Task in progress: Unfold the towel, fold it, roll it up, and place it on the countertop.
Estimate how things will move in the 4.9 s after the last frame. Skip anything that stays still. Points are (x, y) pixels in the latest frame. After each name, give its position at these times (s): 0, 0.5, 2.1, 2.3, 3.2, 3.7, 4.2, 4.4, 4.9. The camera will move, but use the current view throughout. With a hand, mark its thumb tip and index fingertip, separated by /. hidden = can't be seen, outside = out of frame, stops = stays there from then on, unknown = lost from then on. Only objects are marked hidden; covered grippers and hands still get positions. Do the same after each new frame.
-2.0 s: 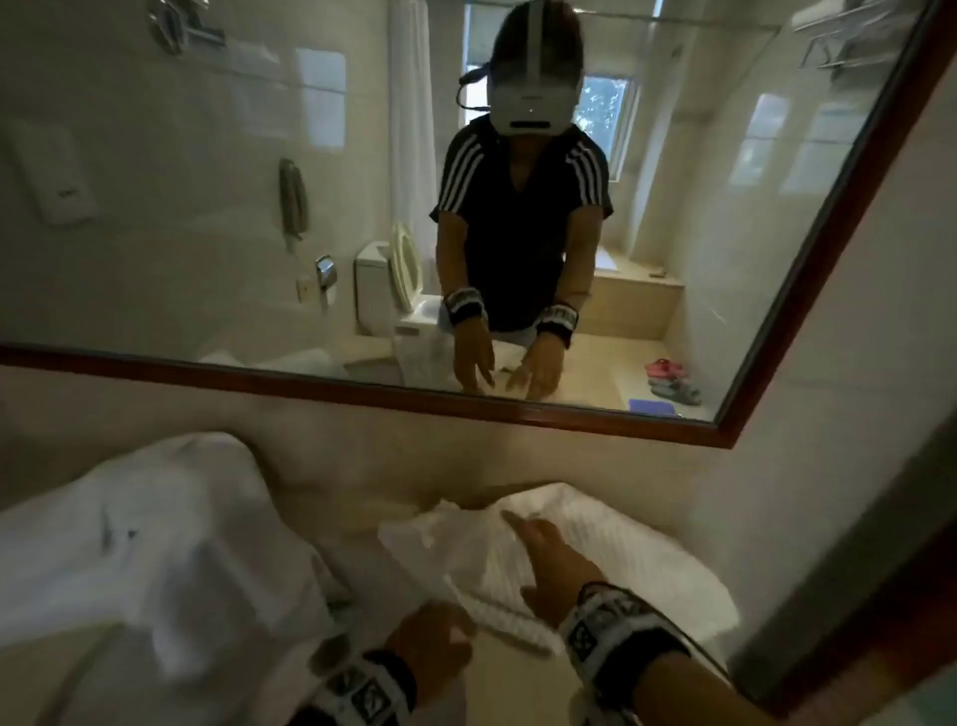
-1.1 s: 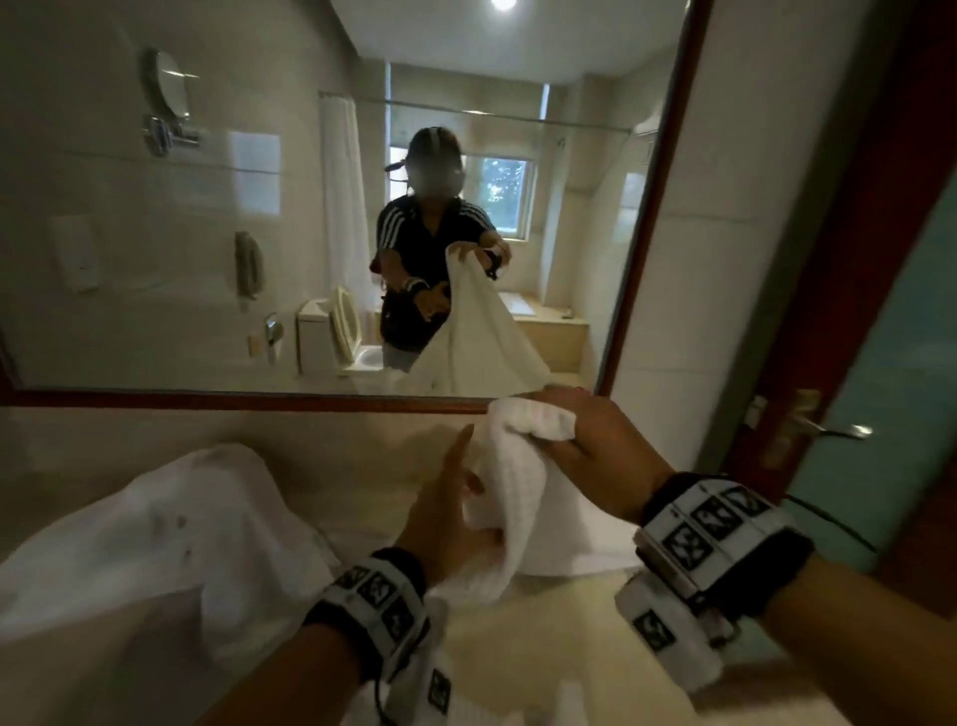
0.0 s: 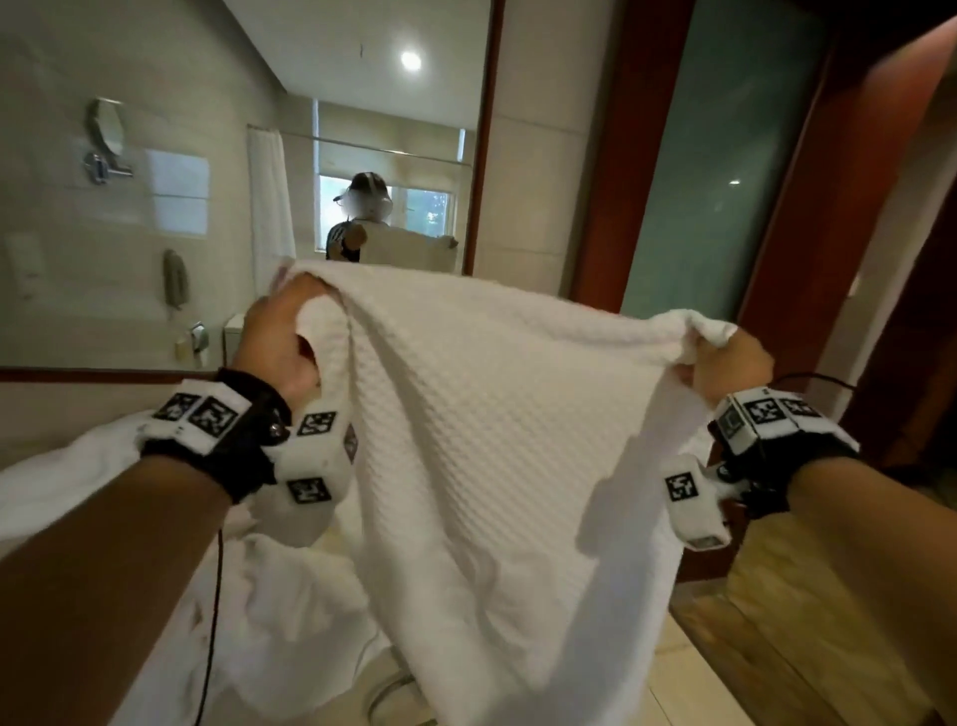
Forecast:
white waffle-textured towel: (508, 509) (496, 571) (372, 570) (369, 596) (369, 596) (372, 558) (340, 525) (324, 518) (308, 512)
left hand: (337, 272)/(341, 271) (324, 326)/(338, 334) (290, 450)/(277, 438) (287, 467)/(278, 459) (258, 486)/(252, 489) (275, 515)/(272, 512) (294, 445)/(292, 441) (312, 438)/(318, 442) (308, 430)/(306, 431)
right hand: (695, 340)/(702, 347) (698, 364)/(711, 370) (442, 451)/(453, 437) (442, 463)/(447, 460) unknown

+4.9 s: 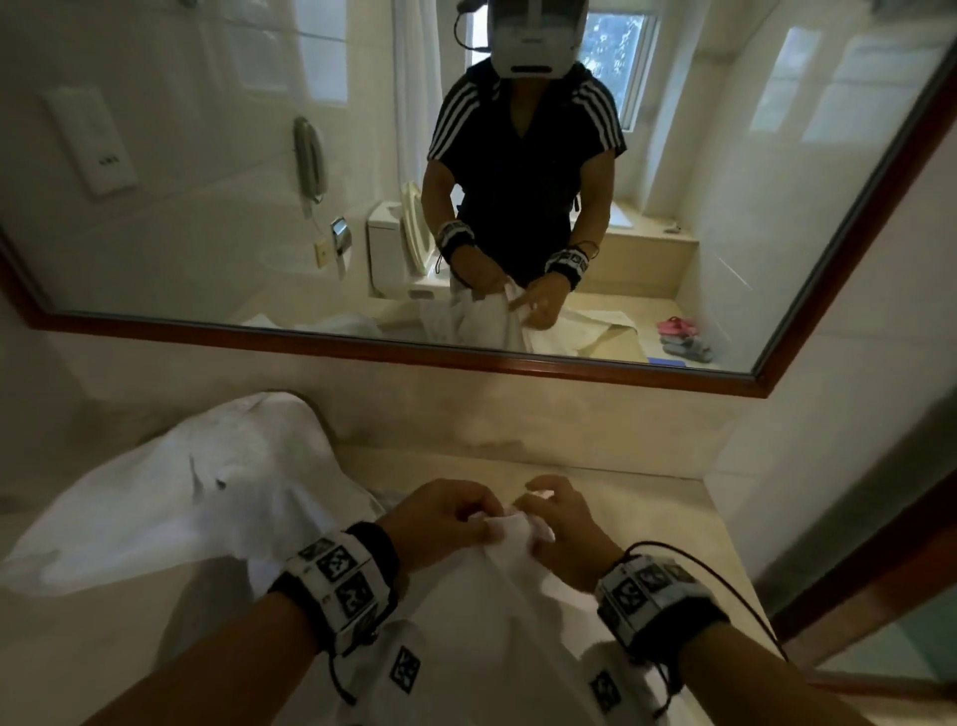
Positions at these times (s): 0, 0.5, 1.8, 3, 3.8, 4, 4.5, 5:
white waffle-textured towel: (493, 651) outside hidden (644, 706) (593, 595) (593, 599) (595, 597) (593, 587)
left hand: (506, 525)/(503, 527) (476, 511)/(452, 518) unknown
right hand: (525, 532)/(508, 511) (675, 546)/(702, 497) unknown

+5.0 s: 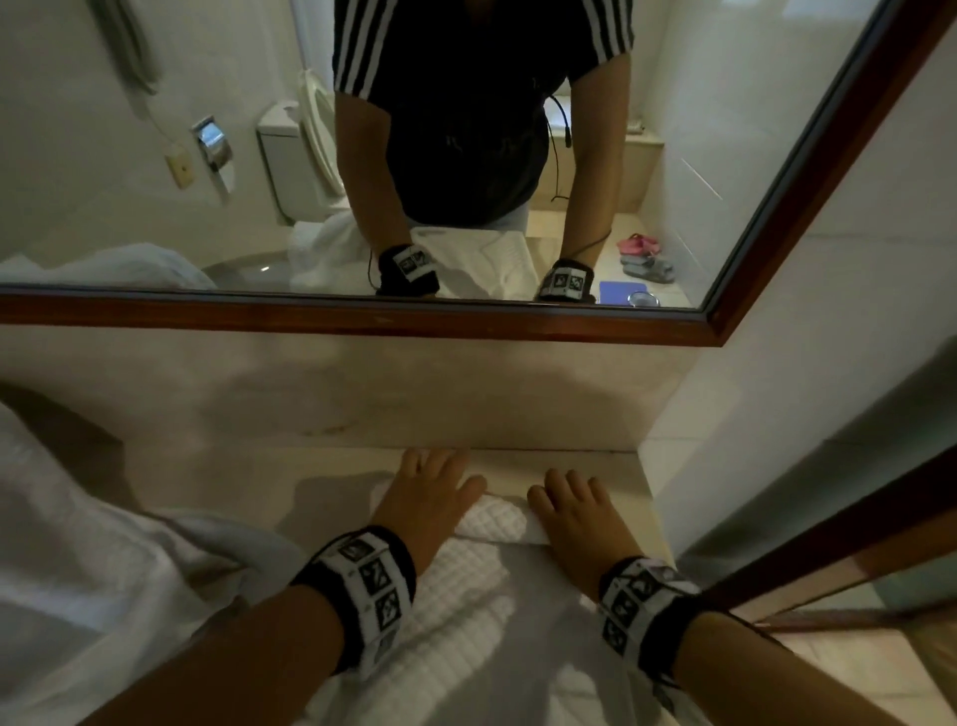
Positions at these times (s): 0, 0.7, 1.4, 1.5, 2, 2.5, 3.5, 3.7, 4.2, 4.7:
white waffle-textured towel: (493, 599) (499, 581) (533, 598) (541, 598) (536, 596) (538, 599) (556, 601) (561, 580) (566, 590) (565, 709)
left hand: (423, 556)/(455, 506) (472, 532)/(480, 491) (493, 525)/(519, 481) (482, 535)/(513, 485) (485, 565)/(495, 483) (495, 585)/(491, 526) (494, 580)/(512, 488) (500, 591)/(506, 481) (493, 585)/(524, 483) outside/(502, 617)
right hand: (559, 560)/(547, 506) (538, 544)/(529, 497) (589, 568)/(589, 508) (586, 572)/(589, 512) (585, 576)/(577, 498) (595, 607)/(585, 518) (619, 607)/(600, 506) (619, 622)/(604, 508) (626, 620)/(589, 509) outside/(578, 578)

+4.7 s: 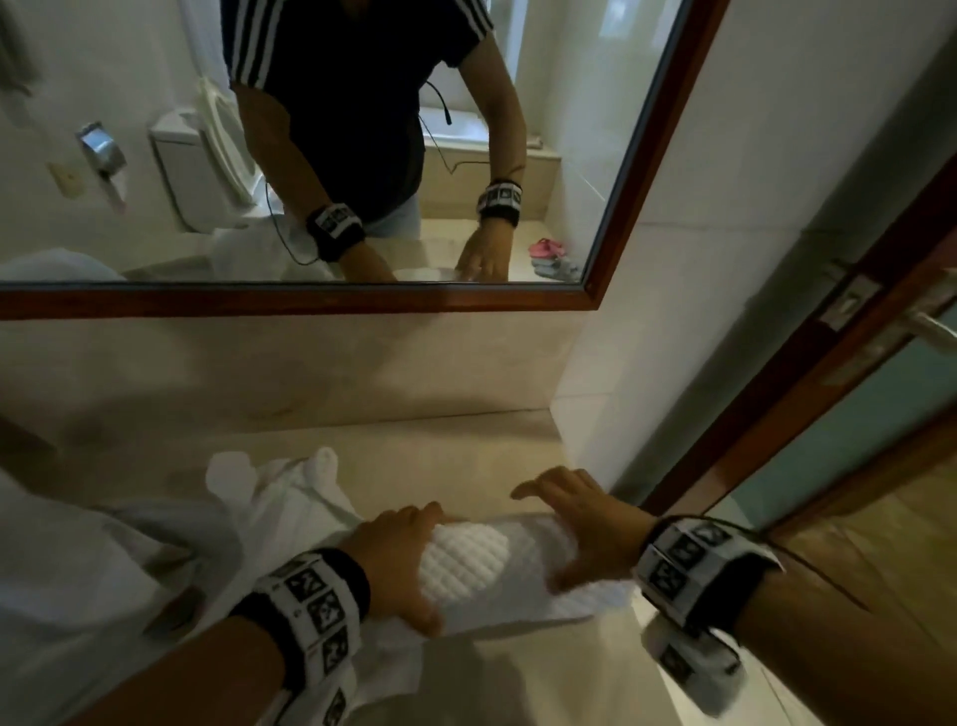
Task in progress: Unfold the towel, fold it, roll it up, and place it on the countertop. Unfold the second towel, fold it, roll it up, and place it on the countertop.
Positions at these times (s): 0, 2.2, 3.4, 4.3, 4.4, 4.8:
white waffle-textured towel: (501, 572) outside outside stops
white waffle-textured towel: (292, 524) (292, 524) (292, 524) (279, 640) (287, 627) (239, 686)
left hand: (446, 633)/(449, 535) outside outside outside outside outside
right hand: (540, 590)/(506, 494) outside outside unknown

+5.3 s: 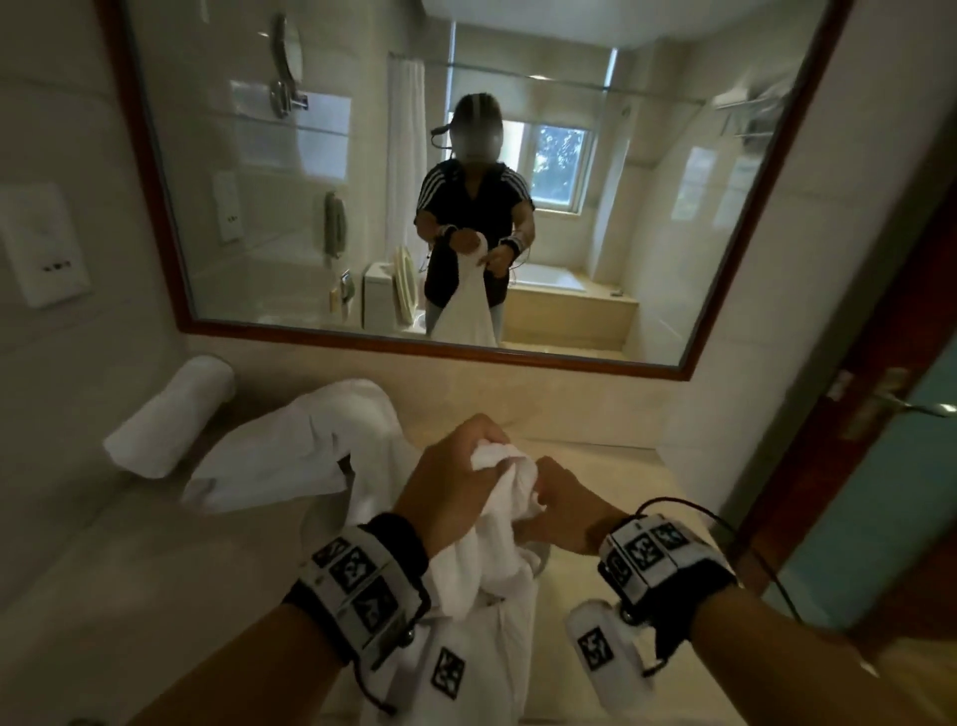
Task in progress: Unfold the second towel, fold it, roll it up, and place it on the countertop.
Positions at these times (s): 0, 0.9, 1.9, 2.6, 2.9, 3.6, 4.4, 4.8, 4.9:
white waffle-textured towel: (486, 599) outside (642, 557) (558, 480) (556, 502) (591, 589) (556, 541) (532, 514) (518, 502)
left hand: (514, 448)/(507, 454) (528, 476)/(498, 484) (468, 421)/(468, 430) (465, 412)/(457, 406) (471, 435)/(461, 419) (489, 495)/(488, 496) (459, 445)/(448, 442) (474, 431)/(472, 433) (491, 425)/(486, 418)
right hand: (502, 520)/(506, 491) outside (797, 449)/(798, 462) (648, 435)/(649, 432) (646, 459)/(648, 446) (685, 516)/(678, 512) (642, 461)/(654, 458) (579, 423)/(580, 430) (532, 413)/(536, 421)

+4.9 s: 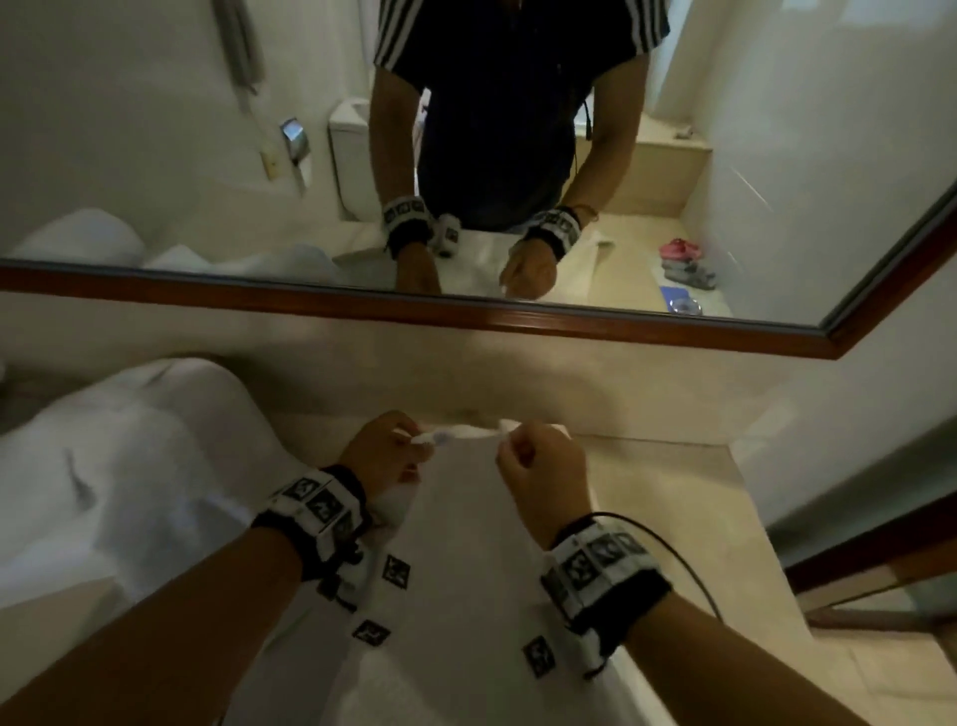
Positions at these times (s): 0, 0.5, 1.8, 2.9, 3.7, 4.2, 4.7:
white waffle-textured towel: (464, 614) (419, 631) hidden outside (576, 549) (573, 536) (585, 537)
left hand: (430, 448)/(417, 442) (423, 460)/(411, 480) unknown
right hand: (501, 443)/(506, 467) (446, 466)/(441, 468) unknown

